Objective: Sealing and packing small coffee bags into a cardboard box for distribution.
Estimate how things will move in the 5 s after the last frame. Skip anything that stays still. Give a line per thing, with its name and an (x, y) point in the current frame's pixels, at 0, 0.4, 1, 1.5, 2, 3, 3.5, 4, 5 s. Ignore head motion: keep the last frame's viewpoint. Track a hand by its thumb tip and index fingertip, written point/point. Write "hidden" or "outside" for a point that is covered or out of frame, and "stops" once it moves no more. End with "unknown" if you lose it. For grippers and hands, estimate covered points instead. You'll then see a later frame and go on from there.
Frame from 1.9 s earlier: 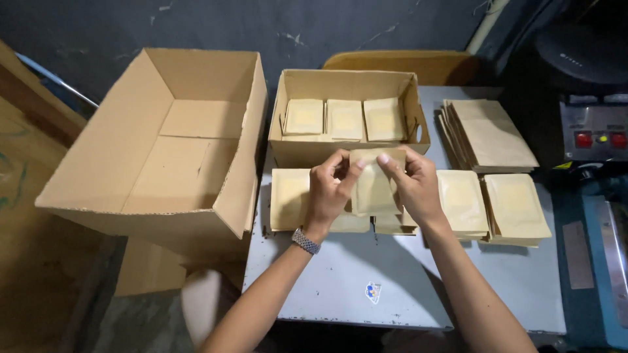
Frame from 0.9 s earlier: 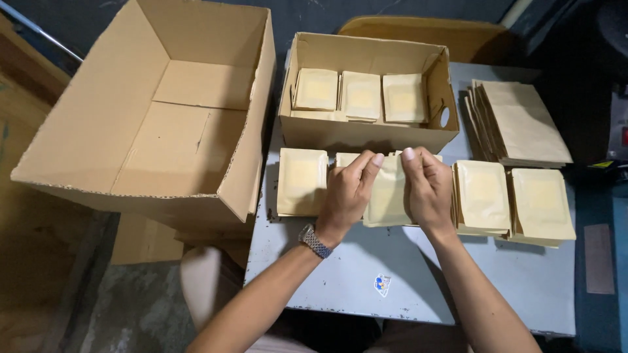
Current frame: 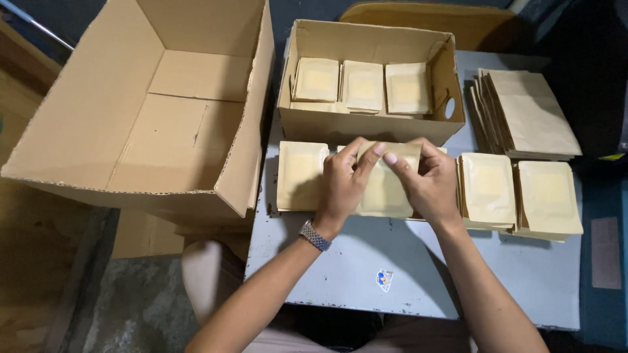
kraft paper coffee sachet: (387, 180) (388, 168) (390, 149) (387, 124) (400, 118) (405, 161) (393, 175) (393, 180) (402, 152)
left hand: (379, 148)/(373, 170) (369, 142)/(367, 159) (373, 145)/(368, 162) (385, 152)/(374, 147) (368, 139)/(373, 144) (374, 150)/(390, 163) (385, 149)/(381, 161) (385, 151)/(383, 160) (405, 164)/(391, 166)
right hand: (388, 156)/(397, 158) (411, 141)/(413, 147) (413, 140)/(408, 143) (401, 148)/(401, 145) (403, 147)/(406, 139) (417, 145)/(423, 145) (402, 150)/(406, 155) (398, 154)/(403, 154) (425, 137)/(422, 146)

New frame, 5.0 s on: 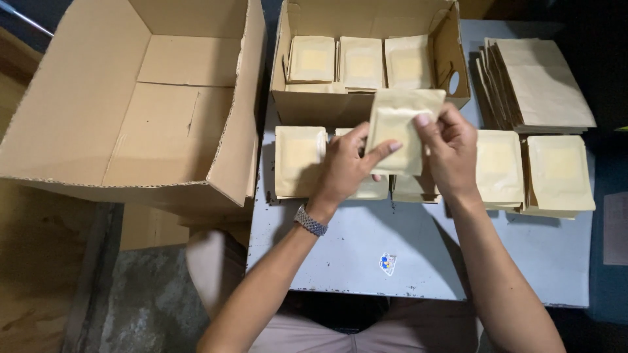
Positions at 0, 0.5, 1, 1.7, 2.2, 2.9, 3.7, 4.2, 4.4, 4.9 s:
kraft paper coffee sachet: (401, 131) (400, 98) (391, 143) (399, 139) (361, 159) stops
left hand: (404, 144)/(390, 147) (379, 131)/(372, 126) (359, 125)/(375, 109) (311, 98)/(311, 91) (336, 128)/(341, 115) (340, 131)/(346, 122) (344, 127)/(352, 123) (305, 94)/(311, 87) (299, 91)/(305, 84) (294, 88)/(301, 80)
right hand: (426, 114)/(423, 124) (414, 122)/(413, 117) (421, 125)/(411, 107) (424, 124)/(427, 104) (376, 156)/(375, 132) (359, 201)/(351, 161) (364, 203)/(348, 160) (358, 181)/(356, 144) (366, 166)/(364, 141) (368, 81)/(365, 69)

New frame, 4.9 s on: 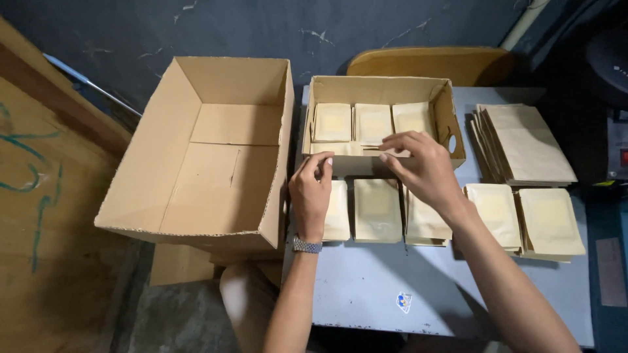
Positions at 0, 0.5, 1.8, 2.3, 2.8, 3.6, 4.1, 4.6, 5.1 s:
kraft paper coffee sachet: (337, 149) (337, 149) (336, 148) (341, 139) (361, 158) (373, 181) (364, 177) (355, 172) (352, 172)
left hand: (327, 161)/(332, 155) (321, 162)/(323, 153) (320, 160)/(322, 152) (317, 159)/(320, 152) (334, 163)/(331, 156) (337, 166)/(346, 174) (324, 163)/(333, 166) (318, 159)/(326, 159) (311, 158)/(322, 157)
right hand: (383, 159)/(381, 150) (358, 153)/(356, 147) (347, 141)/(353, 137) (354, 121)/(352, 127) (385, 140)/(387, 151) (415, 167)/(402, 181) (394, 172)/(392, 189) (386, 169)/(387, 188) (385, 171)/(386, 189)

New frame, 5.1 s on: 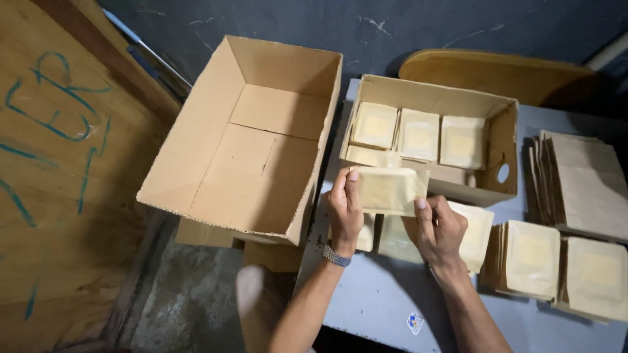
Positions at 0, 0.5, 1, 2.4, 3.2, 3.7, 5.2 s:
kraft paper coffee sachet: (390, 191) (409, 203) (422, 214) (531, 312) outside outside outside
left hand: (350, 174)/(361, 174) (373, 184)/(383, 184) (391, 193)/(402, 193) (510, 305)/(502, 291) outside outside outside
right hand: (426, 200)/(422, 217) (455, 198)/(444, 206) (470, 198)/(455, 209) (583, 337)/outside outside outside outside

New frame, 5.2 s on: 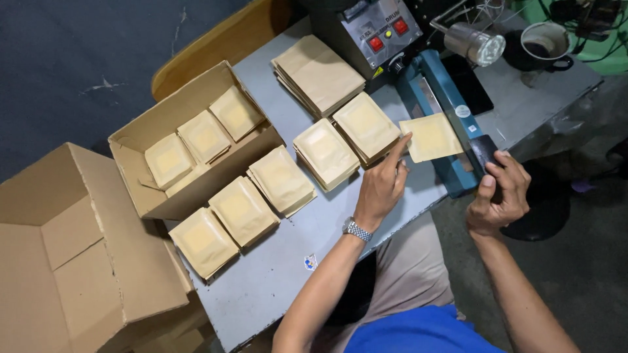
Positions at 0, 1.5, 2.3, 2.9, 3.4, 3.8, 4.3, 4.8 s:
kraft paper coffee sachet: (432, 137) (433, 148) (438, 149) (427, 151) (433, 144) stops
blue heat sealer lever with black grip: (459, 113) (460, 124) (472, 119) (469, 111) (466, 115) (461, 121) stops
left hand: (402, 165)/(406, 137) (405, 174)/(417, 152) (405, 166)/(405, 154) (403, 155)/(404, 150) (430, 168)/(417, 143) (431, 169)/(416, 142) (415, 162)/(403, 134) (408, 159)/(394, 132)
right hand: (491, 179)/(488, 165) (489, 182)/(488, 172) (509, 166)/(506, 154) (511, 156)/(509, 145) (503, 166)/(501, 155) (491, 179)/(490, 169) stops

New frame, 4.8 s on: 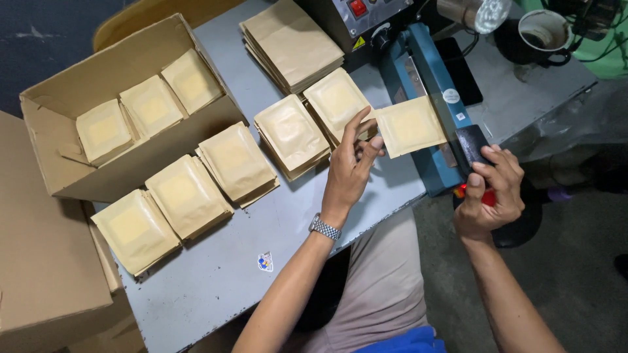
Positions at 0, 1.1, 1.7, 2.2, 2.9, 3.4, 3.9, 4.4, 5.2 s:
kraft paper coffee sachet: (411, 126) (411, 126) (411, 126) (410, 133) (391, 146) (277, 174) (193, 167) (159, 192) (164, 204)
blue heat sealer lever with black grip: (448, 98) (448, 99) (449, 100) (447, 104) (438, 117) (430, 107) (430, 107) hidden hidden
left hand: (380, 141)/(367, 108) (375, 139)/(366, 108) (375, 141)/(367, 110) (379, 148)/(375, 120) (366, 161)/(368, 147) (277, 206)/(228, 177) (201, 200)/(171, 178) (99, 185)/(130, 192) (116, 195)/(136, 203)
right hand: (478, 177)/(476, 167) (478, 177)/(476, 167) (479, 178)/(477, 167) (478, 181)/(476, 170) (472, 195)/(474, 177) (400, 207)/(420, 184) (194, 133)/(195, 124) (158, 152)/(169, 159) (162, 160)/(175, 174)

